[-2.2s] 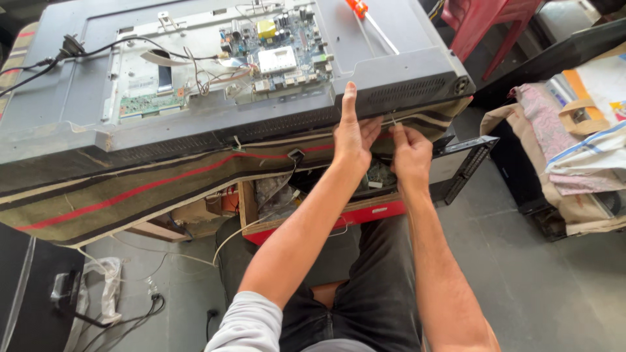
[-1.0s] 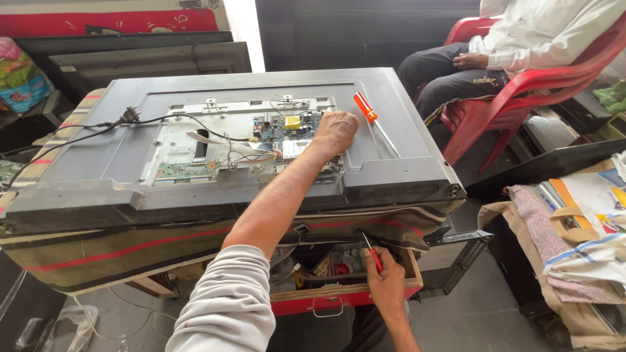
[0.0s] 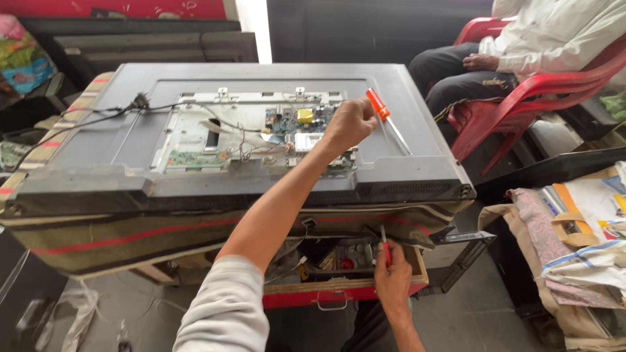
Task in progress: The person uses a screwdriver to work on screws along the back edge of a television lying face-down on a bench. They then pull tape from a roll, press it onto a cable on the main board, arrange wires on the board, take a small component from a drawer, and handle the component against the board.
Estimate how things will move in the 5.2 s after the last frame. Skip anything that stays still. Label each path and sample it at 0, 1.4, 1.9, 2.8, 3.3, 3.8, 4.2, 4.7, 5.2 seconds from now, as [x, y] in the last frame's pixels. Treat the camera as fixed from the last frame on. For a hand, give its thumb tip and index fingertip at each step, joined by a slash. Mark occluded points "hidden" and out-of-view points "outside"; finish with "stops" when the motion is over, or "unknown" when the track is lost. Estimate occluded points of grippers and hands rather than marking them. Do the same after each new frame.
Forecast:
small red screwdriver: [386, 249] [326, 261] [325, 262] [325, 242] stops
left hand: [374, 119]/[370, 121] [311, 229]/[312, 228] [316, 228]/[317, 228] [319, 212]/[322, 213] stops
right hand: [381, 247]/[384, 243] [318, 256]/[324, 248] [320, 258]/[325, 248] [317, 236]/[324, 229] stops

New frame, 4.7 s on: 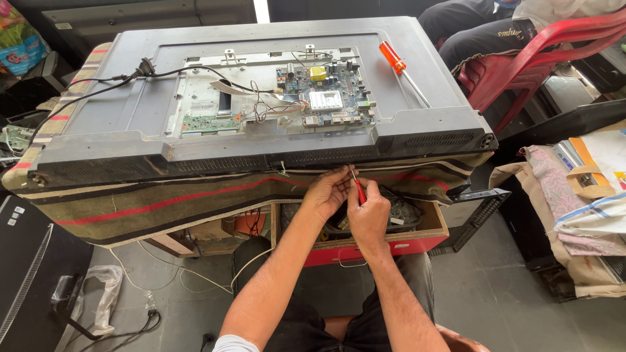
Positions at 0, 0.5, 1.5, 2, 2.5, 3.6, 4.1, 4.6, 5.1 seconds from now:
small red screwdriver: [360, 191] [361, 190] [353, 180] [352, 179] [352, 192] [346, 193] [347, 190] [347, 183] [347, 178]
left hand: [344, 169]/[350, 168] [344, 168]/[349, 167] [349, 171]/[354, 171] [347, 167]/[352, 168] [347, 170]/[352, 170] [344, 173]/[347, 175] [345, 169]/[347, 171] [321, 150]/[329, 157] [323, 150]/[330, 157]
right hand: [354, 183]/[356, 182] [354, 184]/[358, 182] [356, 177]/[351, 184] [356, 182]/[354, 188] [344, 189]/[355, 189] [340, 189]/[349, 192] [343, 187]/[349, 183] stops

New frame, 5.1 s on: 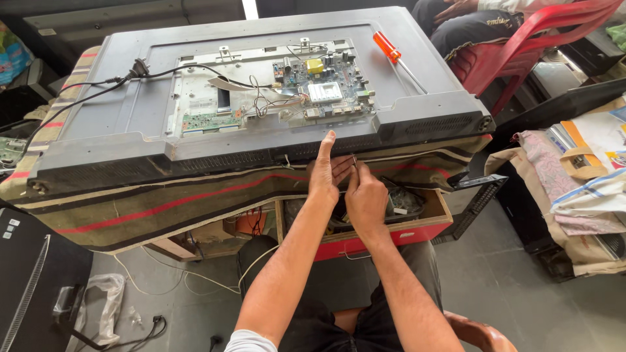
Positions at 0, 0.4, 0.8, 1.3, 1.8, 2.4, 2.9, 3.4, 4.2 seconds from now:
small red screwdriver: [356, 164] [357, 173] [354, 162] [355, 159] [357, 163] [386, 198] hidden hidden hidden
red-fronted wooden drawer: [354, 226] [354, 226] [354, 226] [354, 226] [354, 226] [354, 226] [359, 216] [357, 216] [353, 185]
left hand: [332, 138]/[337, 147] [331, 137]/[336, 145] [331, 136]/[337, 146] [333, 135]/[335, 146] [333, 138]/[338, 144] [314, 211]/[313, 206] [335, 227]/[320, 214] [329, 232]/[308, 225] [338, 167]/[334, 155]
right hand: [353, 170]/[354, 165] [357, 165]/[349, 167] [352, 162]/[353, 154] [356, 156]/[352, 153] [359, 164]/[354, 161] [384, 203]/[380, 198] [370, 196]/[367, 193] [343, 202]/[347, 194] [348, 163]/[359, 164]

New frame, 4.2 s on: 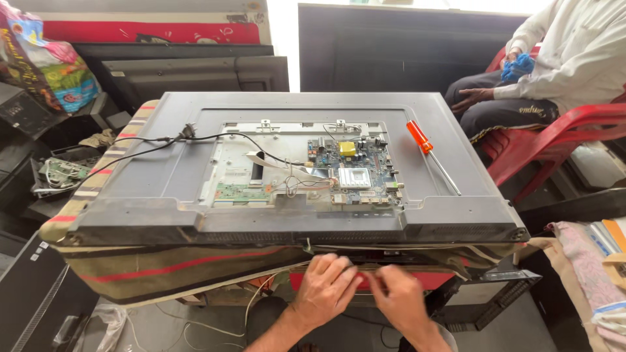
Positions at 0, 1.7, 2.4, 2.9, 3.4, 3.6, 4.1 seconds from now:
left hand: [357, 281]/[355, 268] [407, 180]/[415, 167] outside outside outside outside outside
right hand: [368, 271]/[379, 276] [432, 150]/[438, 154] outside outside outside outside outside

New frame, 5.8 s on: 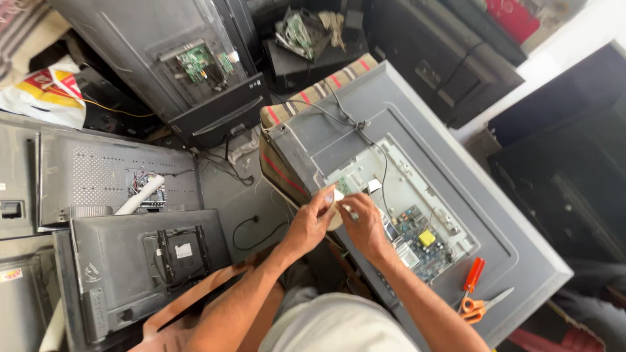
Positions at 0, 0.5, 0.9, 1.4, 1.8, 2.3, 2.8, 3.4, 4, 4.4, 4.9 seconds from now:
roll of clear tape: [333, 208] [303, 154] [296, 140] [298, 133] [298, 128] [315, 136] [350, 176] [344, 199] [345, 203] [344, 208] [341, 214]
left hand: [335, 211]/[333, 184] [313, 170]/[321, 142] [306, 155]/[315, 129] [306, 144]/[310, 122] [305, 140]/[309, 117] [321, 148]/[326, 127] [342, 178]/[351, 165] [337, 198]/[339, 188] [339, 201]/[341, 192] [344, 204]/[348, 199] [345, 205]/[341, 201]
right hand: [339, 211]/[340, 204] [321, 166]/[323, 161] [313, 159]/[317, 154] [310, 147]/[314, 139] [311, 145]/[315, 140] [326, 151]/[330, 145] [355, 189]/[361, 184] [352, 207]/[358, 197] [351, 212]/[360, 201] [349, 210]/[358, 197] [347, 212]/[355, 197]

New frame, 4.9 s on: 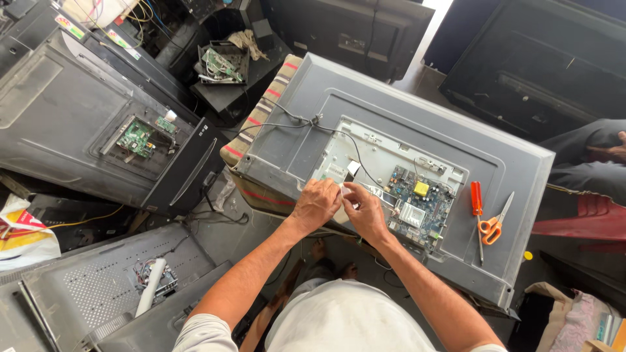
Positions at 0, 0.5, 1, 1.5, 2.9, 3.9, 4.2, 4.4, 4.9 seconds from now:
roll of clear tape: [340, 205] [339, 201] [345, 189] [350, 167] [321, 206] stops
left hand: [340, 195]/[335, 194] [338, 193]/[337, 188] [341, 184]/[339, 181] [347, 158]/[345, 154] [327, 221]/[321, 188] stops
right hand: [345, 200]/[345, 184] [345, 198]/[346, 183] [347, 188]/[346, 170] [356, 165]/[353, 151] [336, 209]/[341, 207] [336, 201]/[339, 199] [336, 209]/[334, 199] [335, 210]/[332, 202] [337, 207]/[340, 205]

